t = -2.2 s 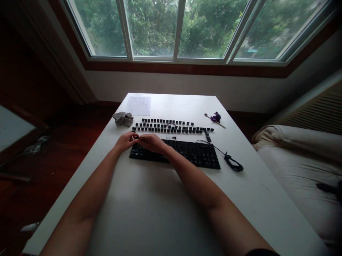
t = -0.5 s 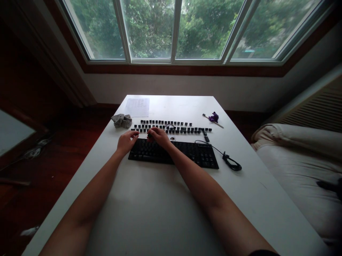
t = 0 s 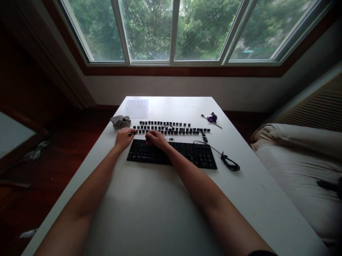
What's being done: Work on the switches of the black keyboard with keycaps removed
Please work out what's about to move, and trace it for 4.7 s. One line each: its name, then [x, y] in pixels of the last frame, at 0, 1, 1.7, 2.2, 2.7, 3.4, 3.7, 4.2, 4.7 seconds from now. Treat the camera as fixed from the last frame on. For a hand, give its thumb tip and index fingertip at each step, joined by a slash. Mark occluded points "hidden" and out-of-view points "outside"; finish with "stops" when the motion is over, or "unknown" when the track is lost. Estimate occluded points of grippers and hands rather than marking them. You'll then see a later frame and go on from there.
black keycap puller: [148, 138] [147, 138] [147, 139] [147, 138] [145, 135] [138, 140] [138, 141] [139, 142] [145, 141]
left hand: [134, 135]/[136, 132] [134, 137]/[136, 133] [133, 135]/[134, 132] [135, 139]/[138, 139] stops
right hand: [146, 134]/[146, 137] [146, 134]/[146, 137] [146, 134]/[146, 137] [145, 133]/[146, 136] [146, 136]/[146, 134] [139, 145]/[138, 144] [137, 146]/[136, 145] [139, 145]/[139, 146] [148, 137]/[147, 140]

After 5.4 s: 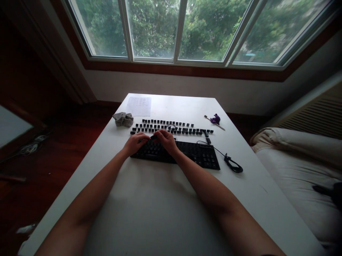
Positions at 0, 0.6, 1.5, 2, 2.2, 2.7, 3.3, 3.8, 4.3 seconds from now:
black keycap: [149, 139] [141, 135] [141, 132] [141, 131] [141, 131] [141, 132] hidden hidden hidden
left hand: [147, 140]/[150, 139] [141, 136]/[144, 133] [143, 134]/[146, 132] [143, 134]/[144, 132] [143, 134]/[144, 132] [143, 133]/[144, 132] [144, 135]/[146, 135] [144, 138]/[147, 138] [145, 140]/[148, 139]
right hand: [157, 133]/[155, 135] [158, 132]/[157, 135] [158, 133]/[157, 135] [158, 133]/[156, 136] [158, 133]/[156, 136] [158, 133]/[156, 135] [159, 132]/[159, 131] [155, 135]/[153, 130] [149, 138]/[148, 139]

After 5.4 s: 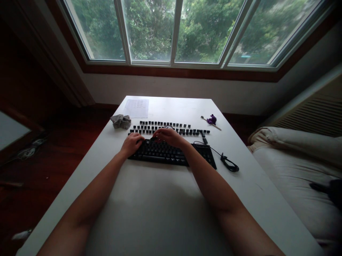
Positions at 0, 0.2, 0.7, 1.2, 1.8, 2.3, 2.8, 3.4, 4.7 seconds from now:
black keycap: hidden hidden [148, 139] [146, 138] [140, 134] [142, 134] [142, 134] hidden hidden
left hand: [142, 141]/[145, 141] [145, 142]/[148, 139] [147, 143]/[151, 140] [146, 141]/[147, 138] [141, 136]/[144, 134] [144, 135]/[146, 134] [143, 135]/[145, 134] [142, 135]/[146, 133] [145, 139]/[148, 139]
right hand: [156, 136]/[154, 138] [158, 133]/[156, 134] [155, 134]/[155, 136] [158, 130]/[157, 133] [159, 129]/[158, 131] [160, 129]/[159, 131] [161, 128]/[160, 130] [161, 129]/[160, 130] [156, 134]/[157, 132]

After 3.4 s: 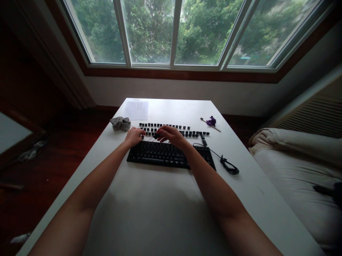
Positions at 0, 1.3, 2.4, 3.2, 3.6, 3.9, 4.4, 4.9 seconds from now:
black keycap puller: [156, 136] [152, 140] [150, 140] [147, 142] [148, 143] [149, 144] [150, 146] [155, 141]
left hand: [141, 137]/[145, 135] [144, 141]/[146, 141] [145, 142]/[147, 142] [145, 142]/[146, 143] [145, 143]/[146, 144] [145, 143]/[146, 143] [145, 142]/[147, 143] [147, 144]/[150, 142]
right hand: [159, 131]/[158, 132] [154, 137]/[155, 135] [152, 140]/[149, 130] [148, 143]/[144, 135] [147, 151]/[144, 149] [144, 150]/[144, 151] [153, 148]/[150, 148] [157, 139]/[155, 139]

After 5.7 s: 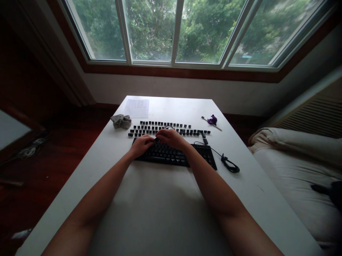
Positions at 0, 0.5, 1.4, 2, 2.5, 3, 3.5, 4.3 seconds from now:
black keycap puller: [157, 139] [159, 138] [162, 137] [163, 137] [162, 138] [167, 130] [163, 131] [157, 139]
black keycap: [153, 142] [151, 141] [149, 133] [148, 134] [148, 134] [146, 134] stops
left hand: [152, 143]/[155, 141] [151, 143]/[154, 139] [146, 136]/[153, 133] [147, 136]/[151, 135] [146, 135]/[151, 134] [155, 142]/[156, 141] [154, 144]/[156, 142] [153, 144]/[154, 145]
right hand: [158, 137]/[156, 138] [160, 136]/[159, 136] [163, 135]/[161, 135] [164, 135]/[162, 135] [164, 135]/[163, 135] [167, 129]/[165, 126] [166, 130]/[166, 126] [155, 137]/[155, 138]

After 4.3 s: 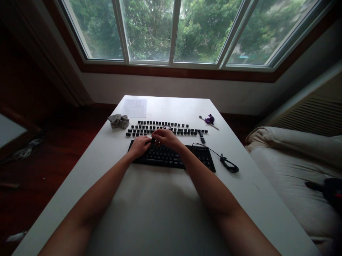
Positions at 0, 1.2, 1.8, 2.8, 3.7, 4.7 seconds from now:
black keycap puller: [154, 139] hidden [159, 141] [160, 140] [161, 142] [161, 144]
black keycap: hidden hidden hidden [156, 142] [149, 140] [149, 135]
left hand: [150, 144]/[151, 144] [150, 144]/[152, 144] [150, 143]/[154, 142] [154, 145]/[157, 142] [149, 141]/[153, 139] [149, 138]/[153, 135]
right hand: [152, 137]/[153, 137] [151, 148]/[149, 149] [163, 143]/[158, 143] [162, 140]/[158, 141] [162, 142]/[159, 144] [163, 145]/[159, 146]

